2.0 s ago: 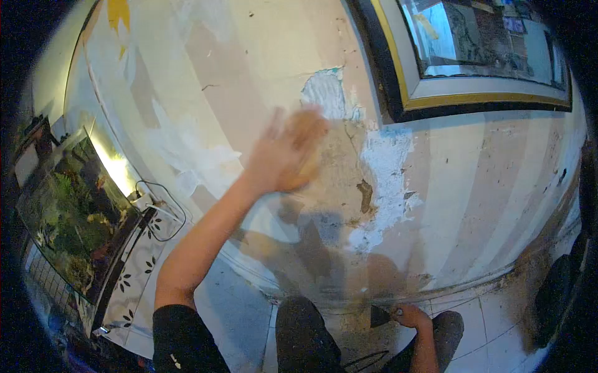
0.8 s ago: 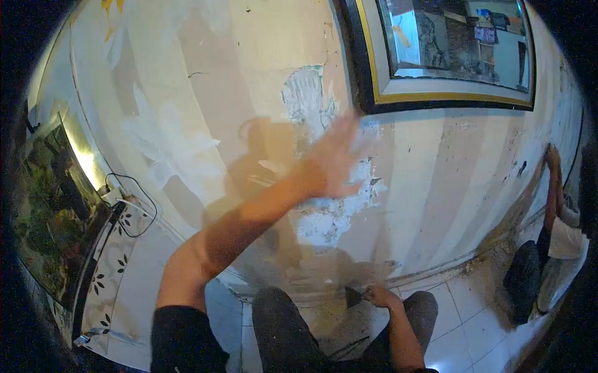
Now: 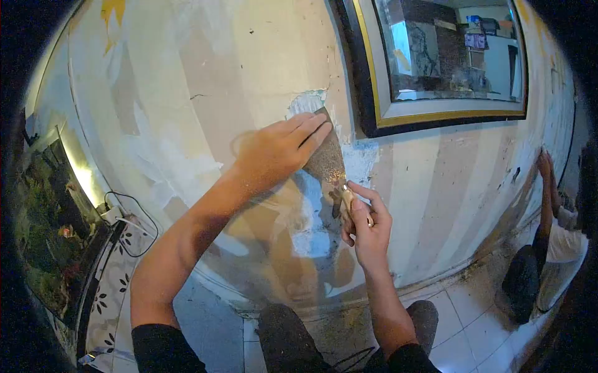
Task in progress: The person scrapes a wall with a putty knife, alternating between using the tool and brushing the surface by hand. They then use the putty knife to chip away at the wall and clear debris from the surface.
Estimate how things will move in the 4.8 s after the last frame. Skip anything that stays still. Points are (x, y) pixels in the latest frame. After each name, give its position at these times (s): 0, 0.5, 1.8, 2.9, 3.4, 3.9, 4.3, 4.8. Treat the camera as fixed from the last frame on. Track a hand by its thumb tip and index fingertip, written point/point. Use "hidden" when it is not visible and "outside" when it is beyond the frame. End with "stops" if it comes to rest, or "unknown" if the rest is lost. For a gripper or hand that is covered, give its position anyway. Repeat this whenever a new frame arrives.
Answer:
metal putty knife with wooden handle: (333, 170) (330, 168) (330, 150) (327, 167) (323, 167) (326, 166) (328, 143) (343, 296)
left hand: (307, 148)/(331, 125) (300, 148)/(323, 124) (298, 123)/(321, 99) (300, 141)/(326, 119) (296, 142)/(323, 119) (299, 139)/(325, 118) (297, 122)/(325, 96) (332, 131)/(334, 85)
right hand: (354, 201)/(348, 189) (349, 199)/(345, 189) (350, 178)/(345, 167) (341, 197)/(338, 185) (338, 195)/(336, 183) (341, 192)/(338, 180) (346, 178)/(343, 167) (361, 306)/(358, 301)

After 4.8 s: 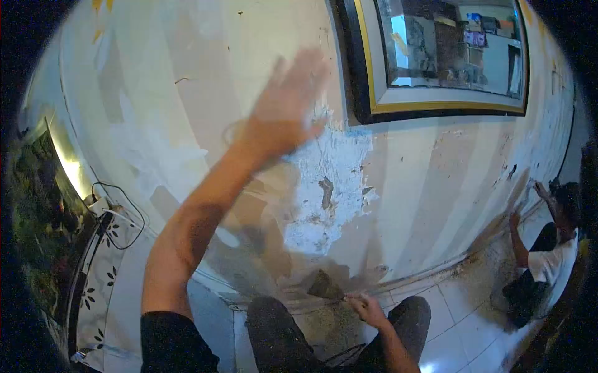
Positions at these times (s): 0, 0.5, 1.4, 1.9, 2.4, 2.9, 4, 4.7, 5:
metal putty knife with wooden handle: (333, 290) (331, 298) (343, 270) (342, 186) (340, 163) (340, 163) (346, 197) (330, 165) (329, 163)
left hand: (323, 116)/(326, 67) (307, 145)/(313, 102) (322, 264)/(316, 247) (342, 215)/(354, 196) (345, 199)/(354, 180) (351, 190)/(358, 175) (312, 114)/(323, 103) (335, 168)/(358, 157) (342, 169)/(351, 162)
right hand: (351, 301)/(349, 295) (345, 306)/(345, 300) (358, 297)/(355, 287) (353, 225)/(341, 229) (345, 201)/(328, 215) (345, 202)/(330, 211) (355, 231)/(339, 241) (341, 192)/(320, 203) (341, 185)/(320, 195)

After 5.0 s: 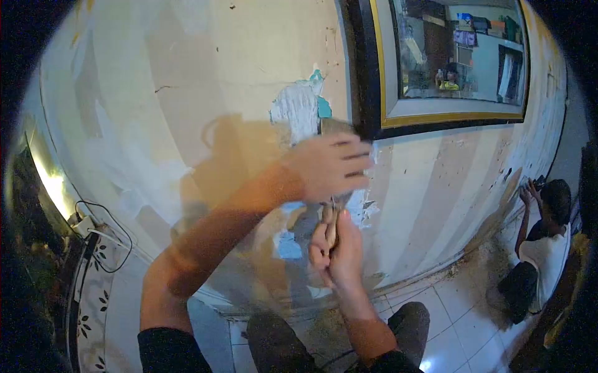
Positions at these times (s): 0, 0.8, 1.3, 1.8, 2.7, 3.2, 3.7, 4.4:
metal putty knife with wooden handle: (335, 182) (310, 206) (306, 191) (312, 183) (321, 172) (327, 174) (327, 167) (326, 183)
left hand: (348, 187)/(358, 180) (323, 218)/(329, 209) (321, 201)/(326, 191) (322, 189)/(326, 179) (331, 181)/(336, 170) (332, 180)/(341, 167) (332, 175)/(343, 163) (330, 192)/(338, 179)
right hand: (348, 206)/(324, 217) (327, 238)/(315, 252) (326, 223)/(312, 238) (337, 226)/(339, 219) (349, 215)/(348, 213) (352, 214)/(352, 213) (354, 210)/(354, 209) (352, 221)/(353, 222)

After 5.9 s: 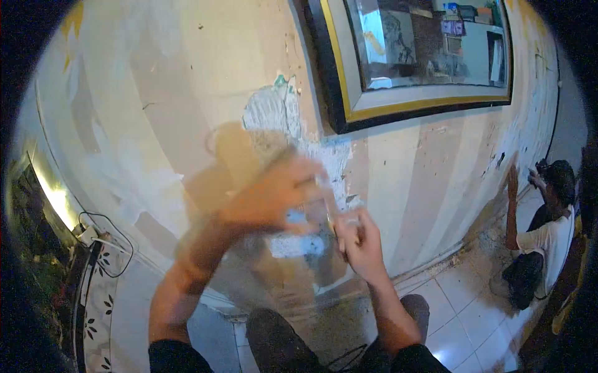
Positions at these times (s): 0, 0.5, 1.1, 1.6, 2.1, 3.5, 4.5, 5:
metal putty knife with wooden handle: (313, 194) (375, 303) (346, 259) (317, 299) (313, 285) (296, 291) (314, 300) (320, 306)
mirror with black and gold frame: (425, 45) (425, 45) (425, 45) (425, 45) (425, 45) outside outside outside
left hand: (310, 218)/(326, 190) (329, 322)/(333, 313) (330, 325)/(328, 319) (314, 301)/(316, 308) (314, 301)/(310, 288) (297, 286)/(299, 285) (317, 319)/(314, 298) (322, 266)/(317, 252)
right hand: (338, 227)/(338, 218) (390, 324)/(393, 312) (358, 292)/(359, 283) (350, 302)/(351, 293) (366, 131)/(365, 117) (395, 131)/(374, 119) (366, 314)/(357, 301) (365, 283)/(363, 265)

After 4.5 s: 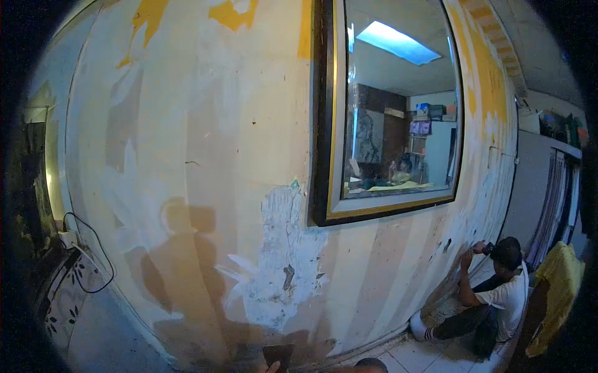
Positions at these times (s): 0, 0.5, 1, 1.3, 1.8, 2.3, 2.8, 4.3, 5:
metal putty knife with wooden handle: (278, 359) (287, 362) (297, 365) (304, 367) (317, 257) (300, 229) (298, 228) (302, 222) (307, 216)
left hand: outside/(278, 358) (287, 331)/(281, 320) unknown
right hand: (332, 366)/(322, 356) (329, 341)/(326, 328) unknown

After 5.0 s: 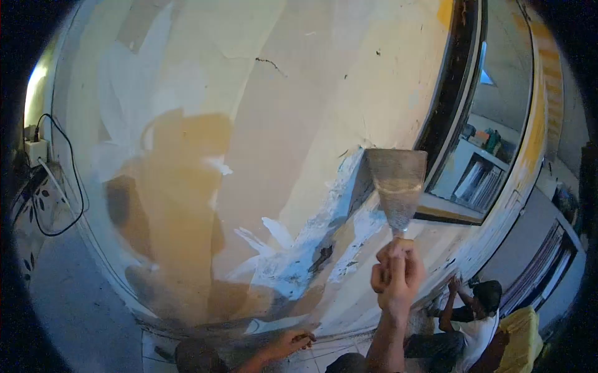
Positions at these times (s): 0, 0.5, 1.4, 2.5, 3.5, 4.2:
metal putty knife with wooden handle: (399, 200) (395, 199) (394, 203) (390, 208) (388, 208) (380, 210)
left hand: (308, 339)/(313, 340) (307, 338)/(311, 338) (305, 335)/(309, 336) (304, 341)/(307, 339) (282, 354)/(282, 348) (280, 352)/(283, 345)
right hand: (400, 249)/(390, 253) (397, 246)/(386, 251) (396, 247)/(387, 252) (390, 253)/(382, 259) (390, 251)/(382, 256) (380, 254)/(371, 259)

